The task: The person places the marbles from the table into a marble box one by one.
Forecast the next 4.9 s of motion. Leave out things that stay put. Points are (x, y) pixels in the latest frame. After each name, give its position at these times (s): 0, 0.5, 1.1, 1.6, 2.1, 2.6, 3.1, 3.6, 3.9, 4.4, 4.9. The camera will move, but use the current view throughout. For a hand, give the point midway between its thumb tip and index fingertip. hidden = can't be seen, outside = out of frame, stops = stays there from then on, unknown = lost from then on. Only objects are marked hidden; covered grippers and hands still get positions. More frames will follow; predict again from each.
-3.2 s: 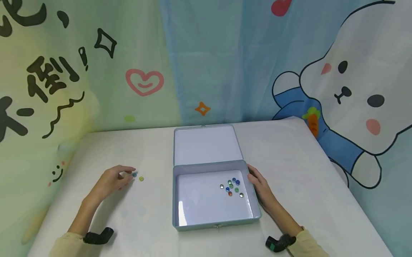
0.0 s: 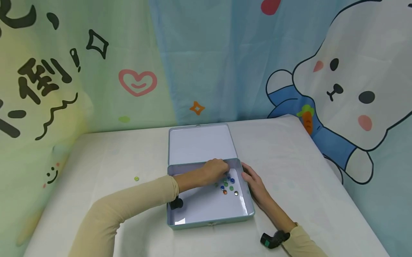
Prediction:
yellow-green glass marble: (136, 178) (136, 178) (136, 178) (136, 178) (137, 178) (140, 174) (169, 166) (210, 170) (217, 173) (223, 174) hidden
left hand: (231, 174) (229, 171) (153, 163) (142, 176) (145, 178) (147, 173) (176, 166) (214, 170) (222, 175) (228, 174) (228, 175)

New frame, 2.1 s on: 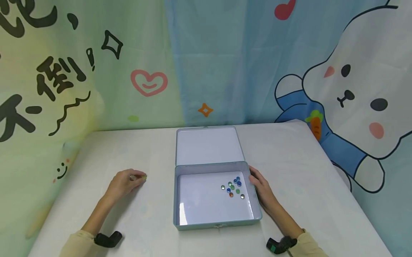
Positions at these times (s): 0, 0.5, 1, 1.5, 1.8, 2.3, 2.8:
yellow-green glass marble: (145, 177) (148, 173) (178, 166) (218, 171) (225, 175) (230, 176) hidden
left hand: (152, 177) (155, 173) (185, 167) (222, 172) (230, 177) (235, 176) (235, 178)

